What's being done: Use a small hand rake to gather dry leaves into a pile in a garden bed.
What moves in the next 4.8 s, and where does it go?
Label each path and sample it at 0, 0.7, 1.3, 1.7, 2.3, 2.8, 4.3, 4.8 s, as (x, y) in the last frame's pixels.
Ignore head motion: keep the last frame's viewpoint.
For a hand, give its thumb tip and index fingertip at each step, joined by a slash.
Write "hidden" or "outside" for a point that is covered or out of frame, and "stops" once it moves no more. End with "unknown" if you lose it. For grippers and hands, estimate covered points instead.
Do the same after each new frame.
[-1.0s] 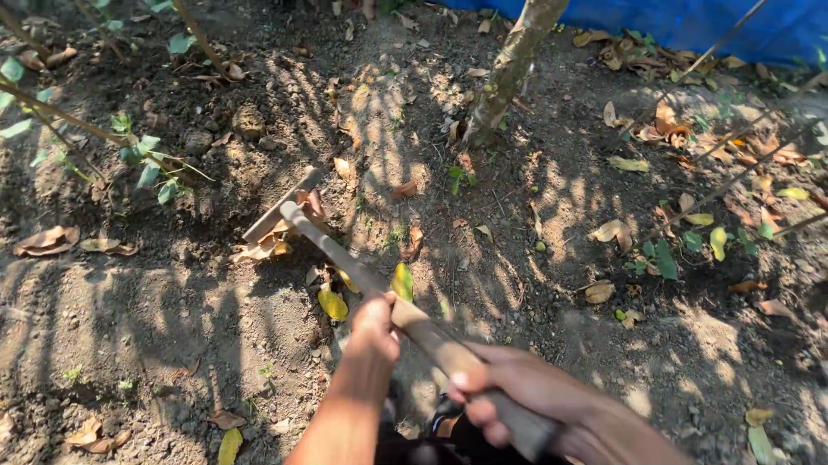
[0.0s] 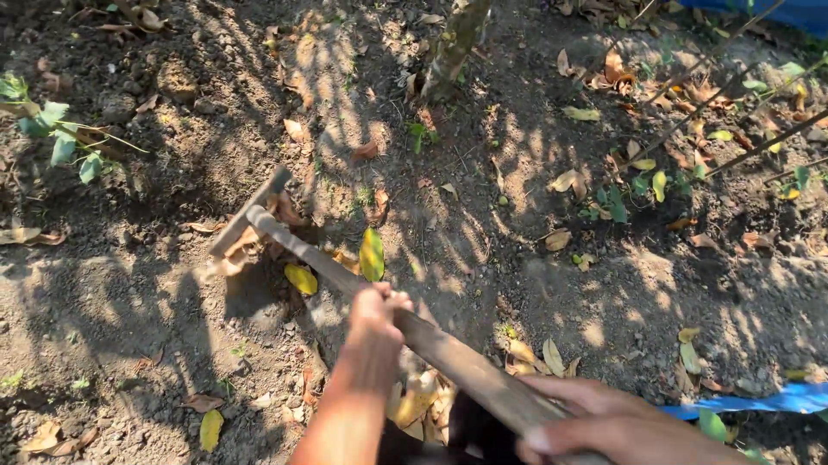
wooden-handled rake: (356, 287) (406, 341) outside outside (508, 443) outside outside outside
bunch of dry leaves: (256, 242) (297, 279) (406, 461) outside (431, 378) outside outside outside
left hand: (381, 288)/(383, 285) (439, 352)/(438, 349) outside outside outside outside outside outside
right hand: (538, 434)/(527, 393) (536, 460)/(529, 462) outside outside outside outside outside outside

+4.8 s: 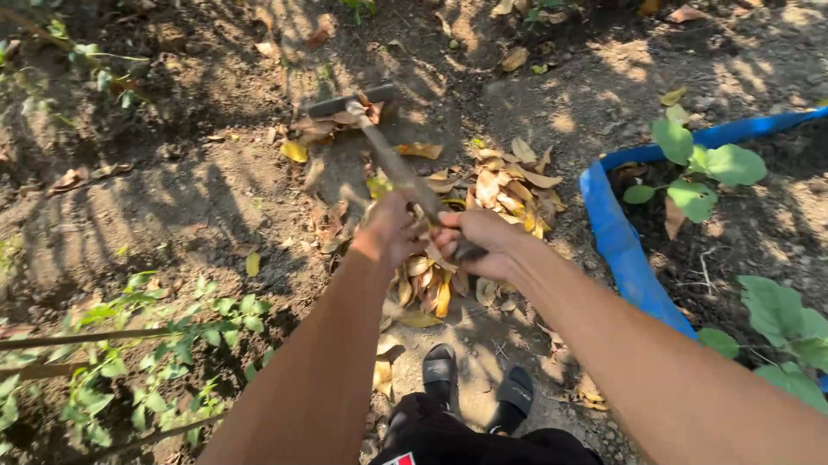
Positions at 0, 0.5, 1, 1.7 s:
wooden-handled rake: (399, 171) (409, 247) (443, 315) (525, 250)
bunch of dry leaves: (334, 127) (351, 179) (389, 244) (469, 245)
left hand: (410, 186)/(425, 202) (423, 251)/(440, 266) (465, 311)/(462, 320) (548, 272)/(543, 271)
right hand: (439, 219)/(436, 227) (485, 351)/(475, 348) outside (572, 334)/(557, 344)

